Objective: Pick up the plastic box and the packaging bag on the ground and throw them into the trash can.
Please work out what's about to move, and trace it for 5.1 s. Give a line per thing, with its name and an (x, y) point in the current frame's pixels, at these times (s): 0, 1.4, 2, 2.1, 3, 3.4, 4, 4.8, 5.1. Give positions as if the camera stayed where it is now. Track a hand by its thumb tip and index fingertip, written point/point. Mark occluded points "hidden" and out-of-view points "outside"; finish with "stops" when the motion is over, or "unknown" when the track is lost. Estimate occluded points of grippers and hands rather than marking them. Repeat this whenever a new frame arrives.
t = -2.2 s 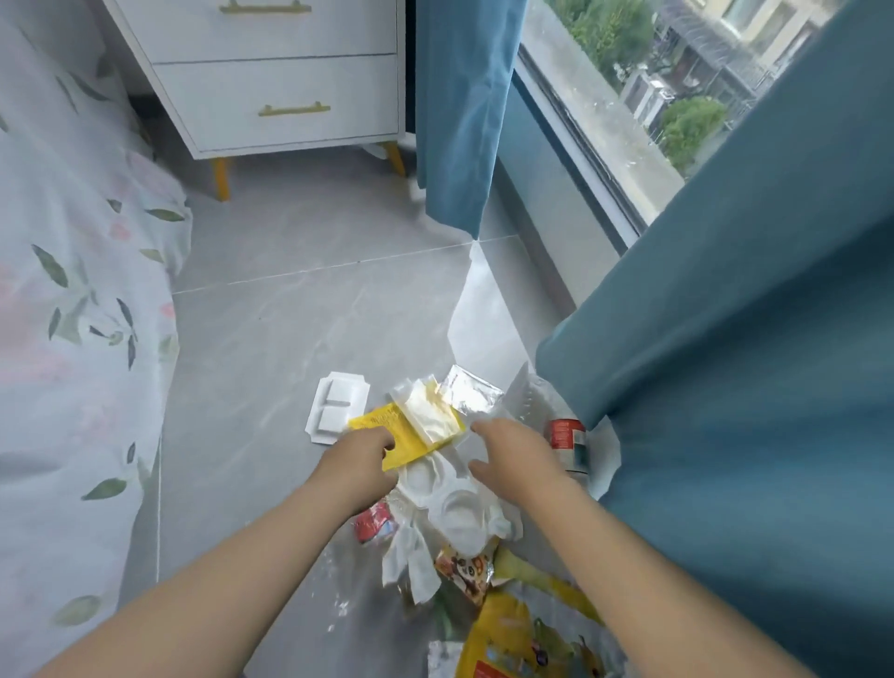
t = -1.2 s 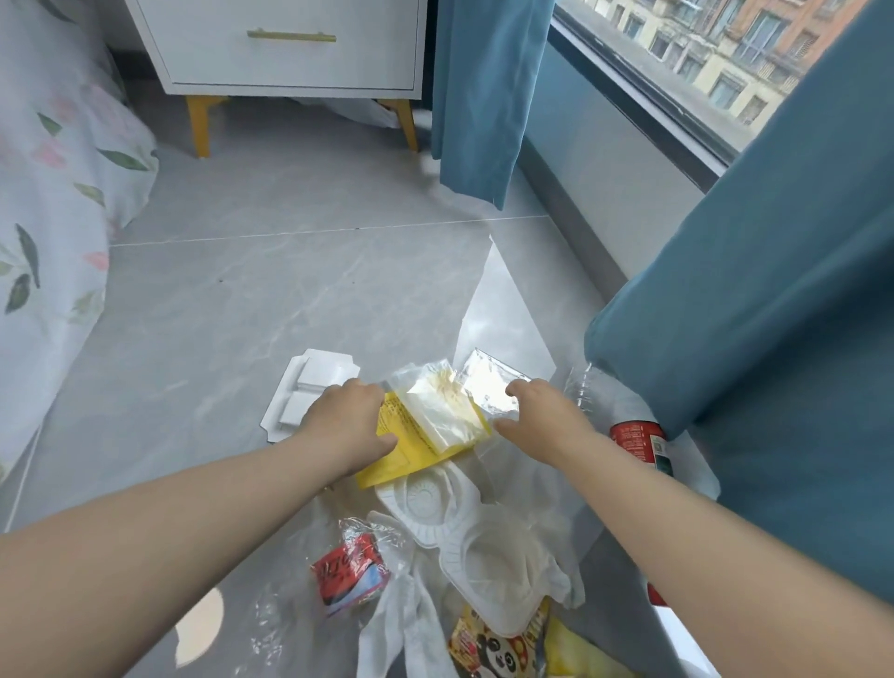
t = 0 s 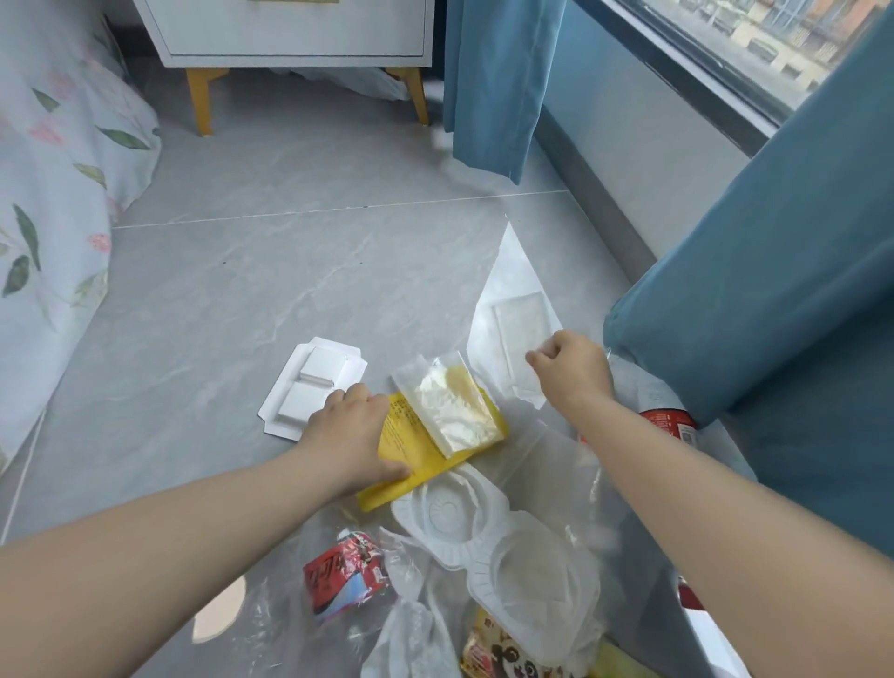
yellow packaging bag with clear wrapper: (433, 433) (366, 450) (348, 442) (343, 437) (330, 449) (333, 435) (355, 431) (383, 436) (403, 410)
small white plastic tray: (311, 387) (311, 387) (311, 387) (311, 387) (311, 387) (314, 373) (317, 355) (335, 366) (339, 320)
clear plastic bag: (522, 343) (542, 401) (551, 422) (538, 448) (513, 533) (510, 536) (512, 519) (517, 486) (568, 431)
translucent plastic clamshell box: (496, 555) (496, 555) (496, 555) (496, 555) (492, 541) (487, 540) (494, 518) (521, 496) (563, 421)
left hand: (414, 466)/(383, 418) (364, 444)/(357, 423) (336, 450)/(332, 425) (331, 448)/(327, 423) (314, 454)/(300, 438) (313, 431)/(295, 410) (334, 427)/(303, 389) (362, 426)/(349, 407) (387, 390)/(355, 376)
right hand: (537, 351)/(545, 363) (565, 406)/(565, 377) (570, 391)/(574, 390) (541, 441)/(539, 428) (480, 502)/(491, 469) (480, 500)/(489, 465) (488, 484)/(498, 450) (513, 462)/(528, 457) (571, 374)/(592, 369)

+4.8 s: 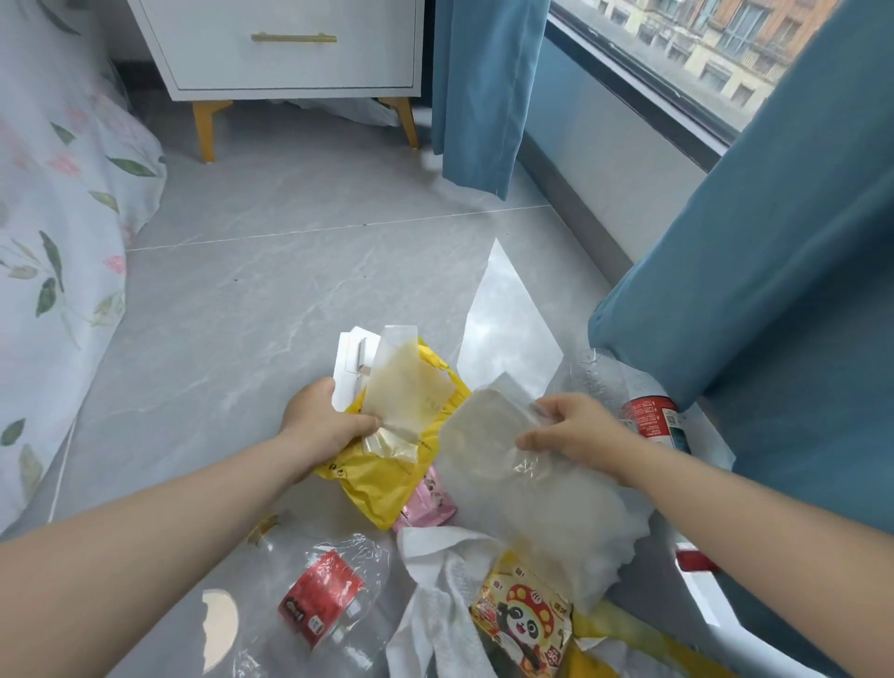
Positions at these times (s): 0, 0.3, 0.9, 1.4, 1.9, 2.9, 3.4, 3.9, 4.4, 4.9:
yellow packaging bag with clear wrapper: (398, 431) (421, 401) (441, 2) hidden hidden hidden hidden hidden hidden hidden
small white plastic tray: (355, 366) (367, 318) outside hidden hidden hidden hidden hidden hidden hidden
clear plastic bag: (524, 468) (566, 410) (743, 79) hidden hidden hidden hidden hidden hidden hidden
translucent plastic clamshell box: (528, 475) (564, 398) outside hidden hidden hidden hidden hidden hidden hidden
left hand: (379, 421)/(366, 405) (408, 381)/(376, 372) outside/(302, 22) unknown
right hand: (519, 446)/(532, 442) (568, 360)/(586, 354) outside unknown

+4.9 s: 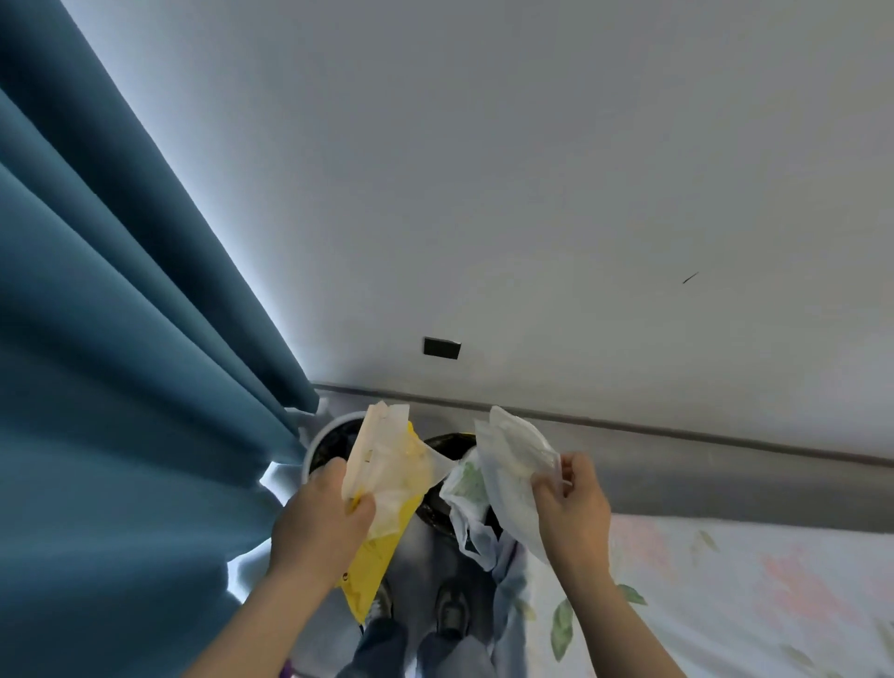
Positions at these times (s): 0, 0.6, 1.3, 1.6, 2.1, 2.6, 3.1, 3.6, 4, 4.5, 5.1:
yellow packaging bag with clear wrapper: (387, 510) (415, 500) (428, 495) (424, 488) (436, 489) (462, 494) (455, 497) (452, 500) (449, 506) (446, 502) (446, 496)
small white plastic tray: (372, 447) (402, 461) (418, 465) (413, 461) hidden hidden hidden hidden hidden hidden hidden
clear plastic bag: (517, 475) (496, 461) (472, 468) (459, 473) (465, 475) (485, 459) stops
translucent plastic clamshell box: (517, 475) (499, 469) (474, 471) (463, 472) (462, 475) (468, 457) stops
black trash bag liner: (450, 482) (450, 482) (450, 482) (450, 482) (450, 482) (450, 482) (450, 482) (463, 466) (468, 462) (467, 453) (462, 464)
left hand: (363, 483)/(347, 488) (399, 483)/(389, 481) (418, 481)/(408, 482) (413, 477)/(403, 480) (426, 473)/(417, 472) (450, 480)/(446, 474) (447, 485)/(433, 474) (446, 471)/(437, 443) (450, 451)/(453, 423) (443, 417)/(443, 416) (450, 439)/(451, 422)
right hand: (546, 478)/(548, 475) (515, 469)/(519, 466) (487, 468)/(492, 465) (474, 478)/(477, 475) (466, 477)/(479, 466) (492, 474)/(498, 463) (462, 481)/(466, 461) (462, 489)/(464, 469) (459, 487)/(466, 476) (455, 488)/(462, 470) (471, 445)/(475, 441)

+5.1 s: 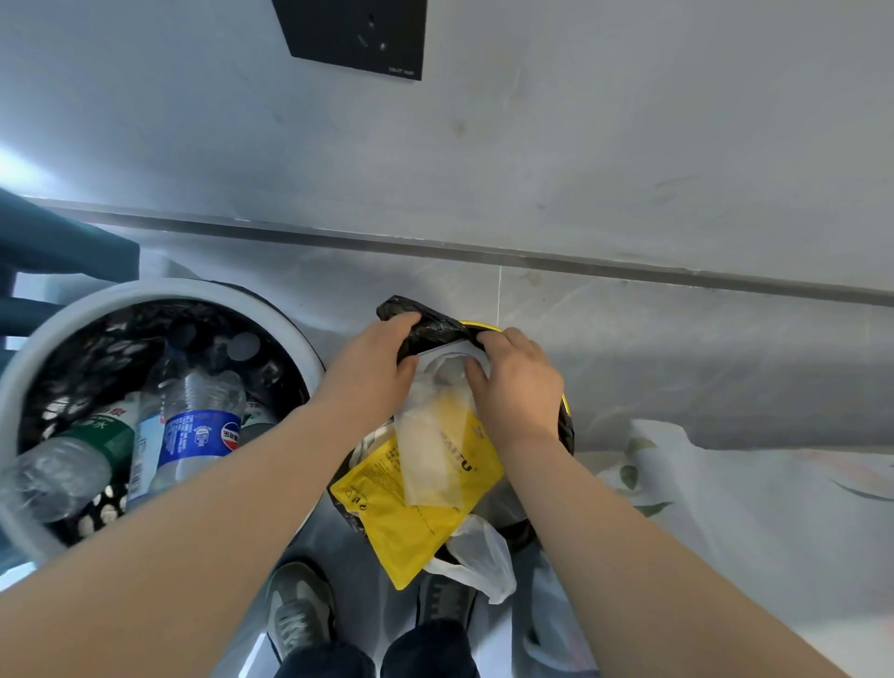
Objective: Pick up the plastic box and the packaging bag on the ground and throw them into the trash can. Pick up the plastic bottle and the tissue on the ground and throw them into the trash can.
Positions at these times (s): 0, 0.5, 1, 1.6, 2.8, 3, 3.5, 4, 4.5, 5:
black trash bag liner: (450, 412) (461, 412) (468, 424) (412, 439) (412, 439) (412, 439) hidden hidden hidden hidden
left hand: (418, 346)/(419, 300) (383, 350)/(406, 326) (388, 347)/(403, 333) (358, 442)/(368, 377) unknown
right hand: (472, 354)/(482, 343) (546, 291)/(549, 291) (554, 330)/(559, 347) (564, 411)/(566, 390) unknown

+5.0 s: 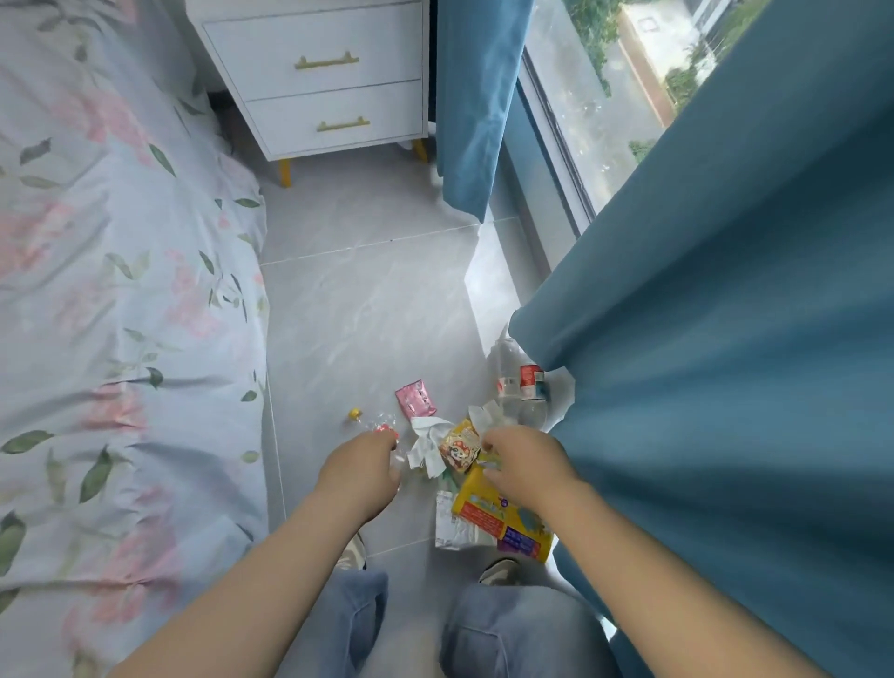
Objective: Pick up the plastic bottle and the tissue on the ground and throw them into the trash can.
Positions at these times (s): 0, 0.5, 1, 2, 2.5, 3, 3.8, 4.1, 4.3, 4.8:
clear plastic film: hidden (382, 473) (382, 473) (384, 470) (386, 470) (397, 465) (433, 429) (448, 420) (435, 432) hidden
left hand: (391, 455)/(391, 445) (394, 424)/(397, 416) (398, 422)/(405, 408) (391, 452)/(393, 438) (391, 444)/(389, 444) (395, 439)/(391, 440) (421, 434)/(415, 421) (395, 458)/(399, 428) (391, 463)/(395, 439) (389, 463)/(394, 437)
right hand: (485, 459)/(483, 443) (447, 426)/(450, 410) (432, 424)/(431, 407) (442, 447)/(439, 424) (441, 446)/(439, 423) (440, 442)/(438, 421) (452, 420)/(443, 416) (458, 421)/(459, 399) (451, 448)/(434, 403) (429, 442)/(418, 430)

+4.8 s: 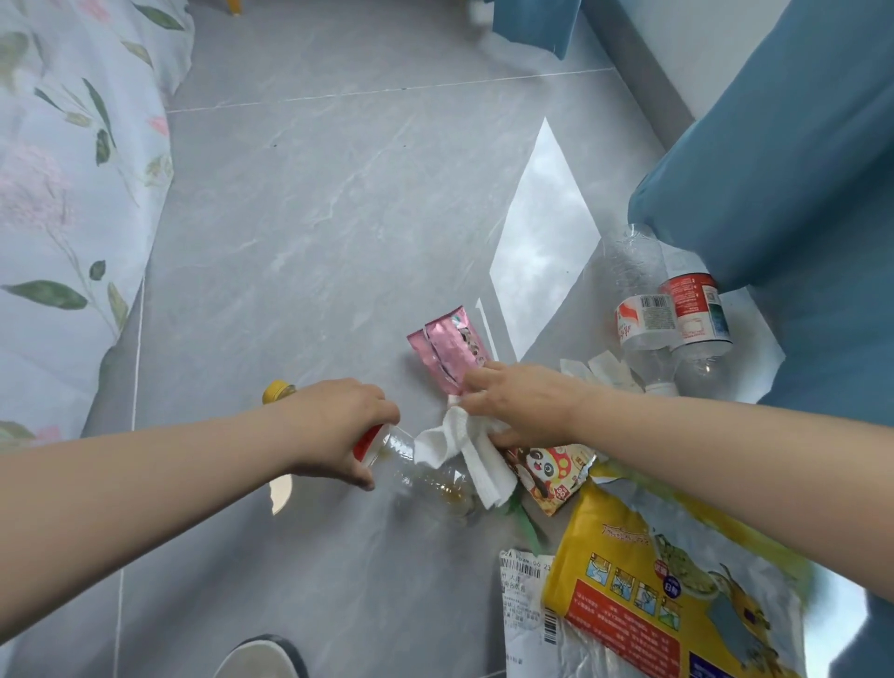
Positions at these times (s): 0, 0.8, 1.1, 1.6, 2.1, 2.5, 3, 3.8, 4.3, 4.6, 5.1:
clear plastic bottle with red label and yellow cap: (374, 445) (369, 444) (369, 444) (370, 445) (375, 447) (377, 450) (381, 443) (436, 157) hidden hidden hidden
crumpled white tissue: (468, 450) (446, 338) (439, 336) (488, 323) (538, 397) (537, 440) (554, 386) (822, 81) hidden hidden hidden
pink snack packet: (450, 350) hidden hidden (470, 307) hidden hidden hidden hidden hidden hidden hidden
orange panda snack packet: (552, 472) (552, 472) (552, 472) (552, 472) (552, 472) (534, 493) (514, 437) (684, 132) hidden hidden hidden
left hand: (385, 476)/(400, 417) (388, 473)/(398, 413) (388, 473)/(398, 413) (387, 476)/(389, 424) (391, 480)/(398, 422) (391, 485)/(389, 429) (398, 474)/(399, 418) (455, 246)/(409, 188) unknown
right hand: (480, 429)/(453, 403) (443, 351)/(479, 306) (432, 350)/(474, 313) (486, 325)/(493, 324) (526, 410)/(551, 383) (524, 461)/(558, 396) (526, 407)/(562, 387) (738, 99)/(741, 176) unknown

